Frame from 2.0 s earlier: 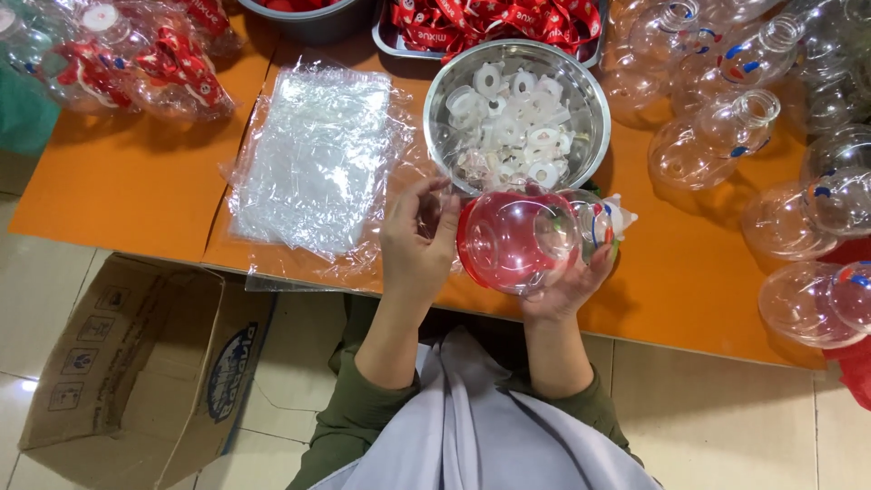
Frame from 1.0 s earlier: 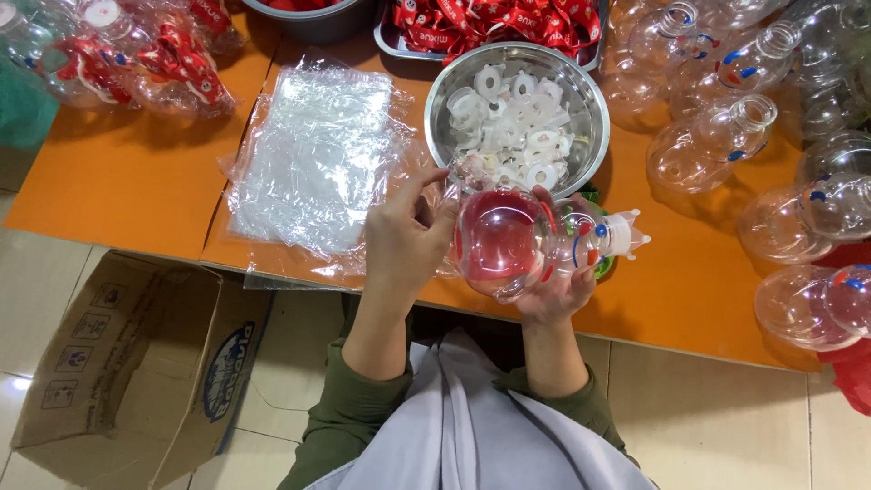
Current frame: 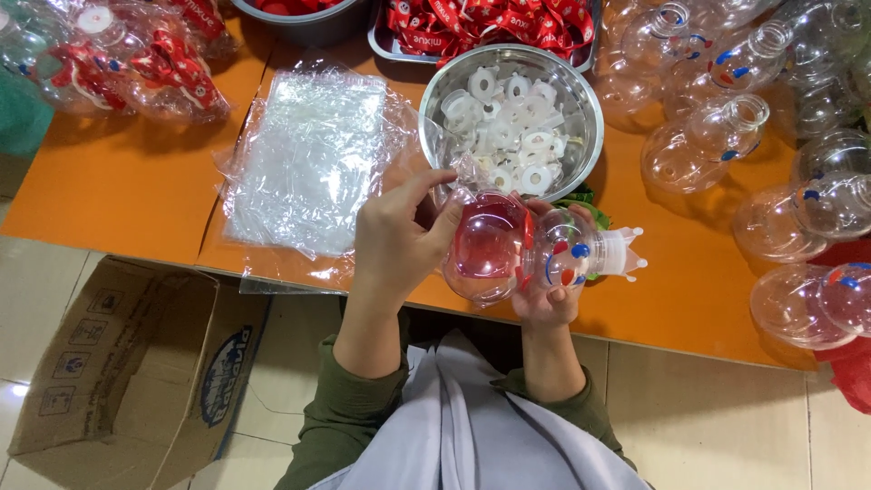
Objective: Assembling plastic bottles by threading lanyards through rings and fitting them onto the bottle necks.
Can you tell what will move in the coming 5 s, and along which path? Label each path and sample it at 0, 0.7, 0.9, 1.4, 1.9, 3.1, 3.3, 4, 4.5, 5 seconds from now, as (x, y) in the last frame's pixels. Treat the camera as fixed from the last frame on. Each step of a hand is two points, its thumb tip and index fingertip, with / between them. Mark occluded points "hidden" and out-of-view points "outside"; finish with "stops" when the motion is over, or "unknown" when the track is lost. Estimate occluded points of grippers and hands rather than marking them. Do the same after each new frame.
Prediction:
clear snowman bottle with red cape and white crown cap: (528, 249) (531, 247) (532, 244) (526, 232) (515, 238) (508, 243) (505, 241) (501, 248) (513, 249) (545, 221)
clear plastic bag: (422, 211) (421, 211) (418, 212) (415, 218) (406, 221) (420, 222) (421, 221) (425, 221) (430, 215) (451, 216)
left hand: (455, 200)/(456, 180) (451, 218)/(451, 207) (449, 233)/(448, 200) (438, 238)/(440, 216) (443, 245)/(444, 207) (441, 205)/(446, 192) (438, 204)/(444, 192) (454, 198)/(453, 190) (503, 225)/(506, 201) (416, 294)/(352, 248)
right hand: (555, 298)/(580, 204) (555, 295)/(585, 204) (565, 285)/(585, 203) (551, 272)/(584, 202) (507, 282)/(576, 213) (480, 280)/(564, 225) (476, 281)/(560, 225) (458, 286)/(536, 225) (464, 283)/(548, 224) (585, 240)/(603, 206)

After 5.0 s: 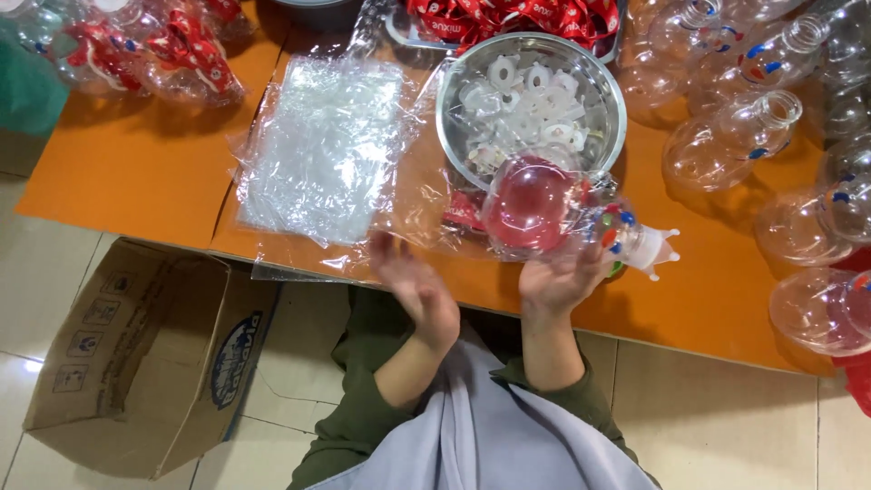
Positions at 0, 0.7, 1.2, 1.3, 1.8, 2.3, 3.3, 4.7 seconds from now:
clear snowman bottle with red cape and white crown cap: (565, 218) (523, 228) (477, 207) (462, 200) (475, 203) (482, 214) (459, 197) (446, 207)
clear plastic bag: (470, 211) (468, 218) (452, 204) (444, 199) (454, 204) (452, 229) (441, 226) (429, 238)
left hand: (433, 289)/(369, 241) (487, 273)/(465, 200) (479, 229)/(463, 183) (454, 230)/(442, 179) (488, 235)/(483, 219) (489, 403)/(525, 364) (482, 246)/(453, 139) (450, 270)/(443, 154)
right hand: (607, 239)/(626, 204) (563, 258)/(575, 208) (526, 268)/(547, 194) (528, 267)/(554, 193) (522, 242)/(568, 195) (535, 220)/(558, 158) (486, 190)/(468, 117) (473, 218)/(444, 144)

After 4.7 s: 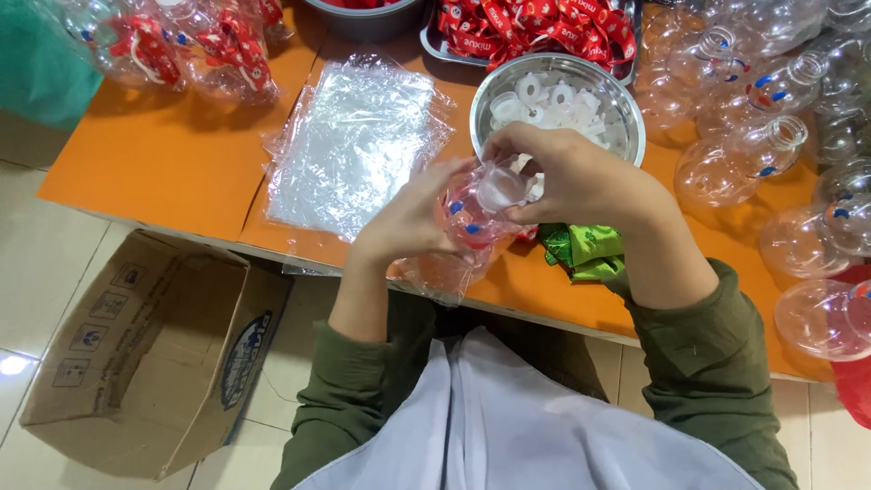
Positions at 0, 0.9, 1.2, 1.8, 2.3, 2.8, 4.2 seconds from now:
clear snowman bottle with red cape and white crown cap: (480, 210) (442, 188) (453, 198) (449, 197) (455, 203) (455, 213) (457, 217)
clear plastic bag: (463, 238) (460, 202) (466, 204) (465, 205) (468, 205) (468, 212) (471, 217)
left hand: (479, 271)/(476, 161) (489, 221)/(429, 144) (495, 237)/(440, 156) (484, 229)/(419, 148) (488, 242)/(419, 151) (484, 251)/(421, 161) (485, 252)/(426, 162)
right hand: (509, 220)/(487, 151) (508, 179)/(523, 124) (506, 174)/(509, 164) (497, 169)/(505, 152) (502, 178)/(496, 161) (503, 191)/(501, 189) (546, 219)/(530, 225)

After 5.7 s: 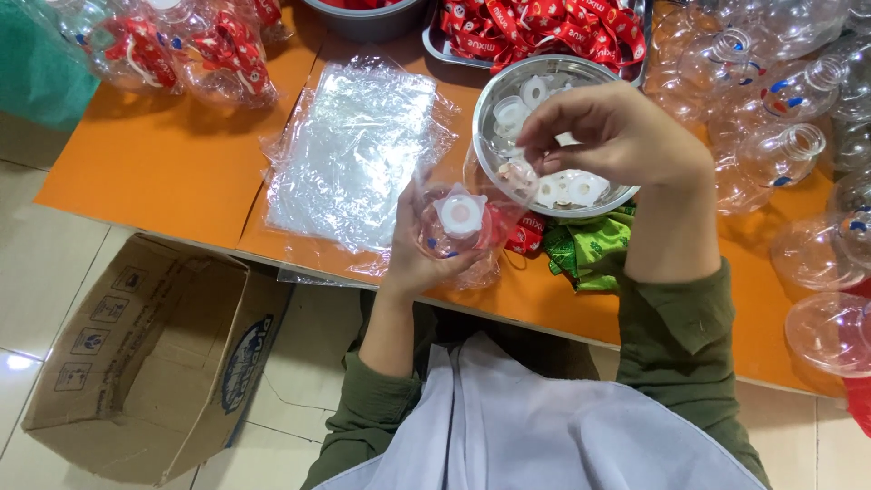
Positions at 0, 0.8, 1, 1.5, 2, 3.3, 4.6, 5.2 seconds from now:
clear snowman bottle with red cape and white crown cap: (456, 226) (454, 231) (456, 229) (483, 228) (507, 220) (473, 211) (444, 195) (485, 194)
clear plastic bag: (479, 212) (461, 229) (463, 229) (488, 220) (525, 200) (485, 183) (455, 169) (493, 169)
left hand: (482, 256)/(424, 169) (419, 197)/(431, 162) (430, 182)/(438, 171) (444, 185)/(451, 179) (419, 229)/(423, 201) (456, 263)/(441, 200) (422, 247)/(429, 202) (469, 249)/(386, 196)
right hand: (541, 169)/(523, 150) (503, 197)/(501, 177) (513, 191)/(507, 183) (580, 193)/(567, 192) (628, 183)/(613, 183) (493, 274)/(510, 216) (497, 248)/(511, 207) (540, 219)/(548, 230)

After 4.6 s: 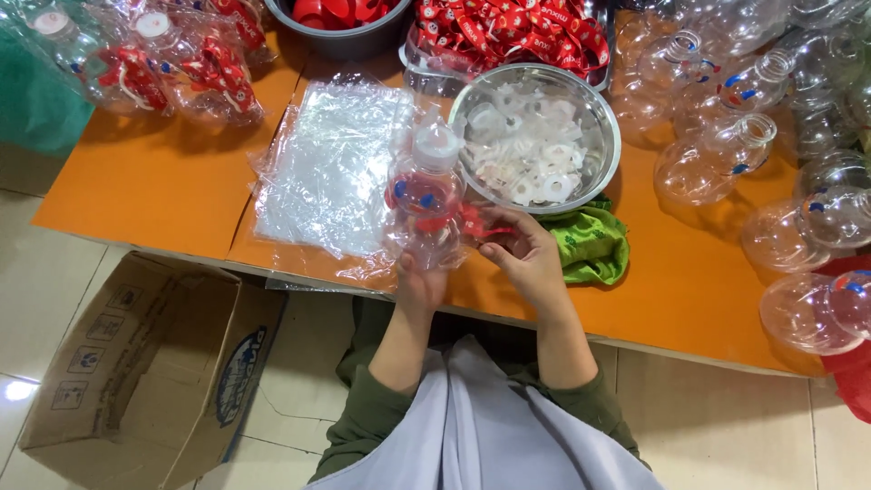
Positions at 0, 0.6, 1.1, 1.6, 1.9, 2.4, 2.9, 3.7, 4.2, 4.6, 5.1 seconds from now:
clear snowman bottle with red cape and white crown cap: (427, 201) (465, 197) (427, 202) (426, 206) (424, 204) (425, 207) (428, 205) (423, 190) stops
clear plastic bag: (435, 174) (471, 173) (438, 187) (433, 193) (432, 193) (432, 196) (435, 195) (425, 186) (438, 183) stops
folded red lanyard: (483, 225) (483, 225) (483, 225) (483, 225) (483, 225) (494, 230) (496, 236) (494, 79) (448, 134) (455, 157) (457, 169)
left hand: (408, 252)/(413, 209) (449, 248)/(370, 203) (434, 238)/(394, 194) (431, 239)/(389, 198) (431, 238)/(387, 195) (453, 246)/(400, 183) (446, 249)/(406, 177) (437, 191)/(379, 120) (451, 163)/(431, 129) (438, 153)/(437, 165) (452, 160)/(450, 171)
right hand: (477, 248)/(490, 207) (519, 219)/(528, 230) (488, 209)/(492, 217) (509, 226)/(509, 211) (518, 231)/(525, 226) (481, 251)/(513, 235) (490, 253)/(508, 238) (524, 108)/(516, 72) (465, 156)/(463, 145) (474, 166)/(469, 173) (459, 170)/(466, 161)

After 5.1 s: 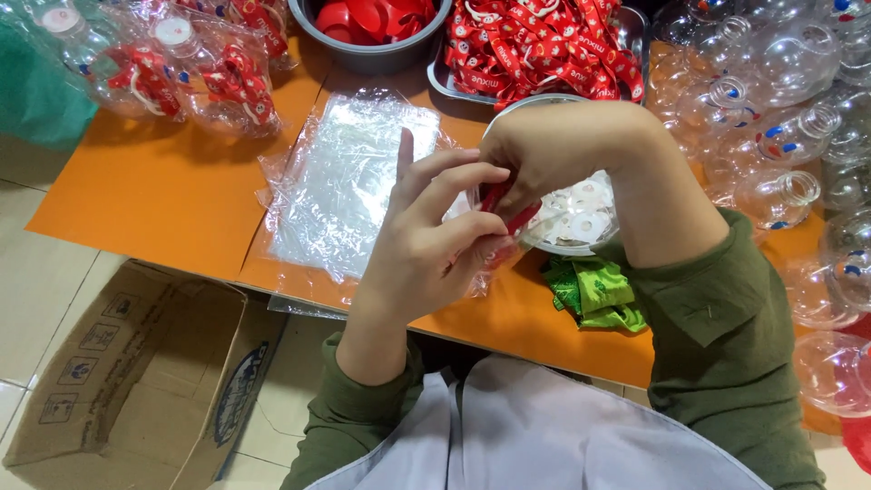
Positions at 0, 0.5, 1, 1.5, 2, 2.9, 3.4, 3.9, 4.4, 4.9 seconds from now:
clear snowman bottle with red cape and white crown cap: (458, 239) (458, 239) (458, 239) (458, 239) (458, 239) (489, 264) (506, 273) (508, 269) (508, 274) (507, 280)
clear plastic bag: (483, 249) (495, 247) (479, 240) (491, 242) (476, 251) (505, 252) (521, 266) (528, 267) stops
folded red lanyard: (501, 225) (504, 248) (487, 257) (487, 257) (487, 257) (535, 265) (560, 273) (560, 274) (563, 282) (563, 285)
left hand: (502, 223)/(496, 231) (498, 219)/(495, 229) (494, 217)/(485, 226) (493, 218)/(482, 204) (432, 187)/(470, 149) (453, 178)/(464, 179) (473, 226)/(485, 190) (485, 226)/(474, 218) (487, 226)/(501, 219) (470, 224)/(484, 225)
right hand: (496, 218)/(503, 208) (494, 224)/(522, 224) (487, 181)/(480, 201) (536, 235)/(542, 222) (521, 284)/(559, 179) (613, 218)/(602, 218) (605, 237)/(591, 211) (621, 241)/(602, 239) (621, 244)/(607, 242) (646, 259)/(614, 260)

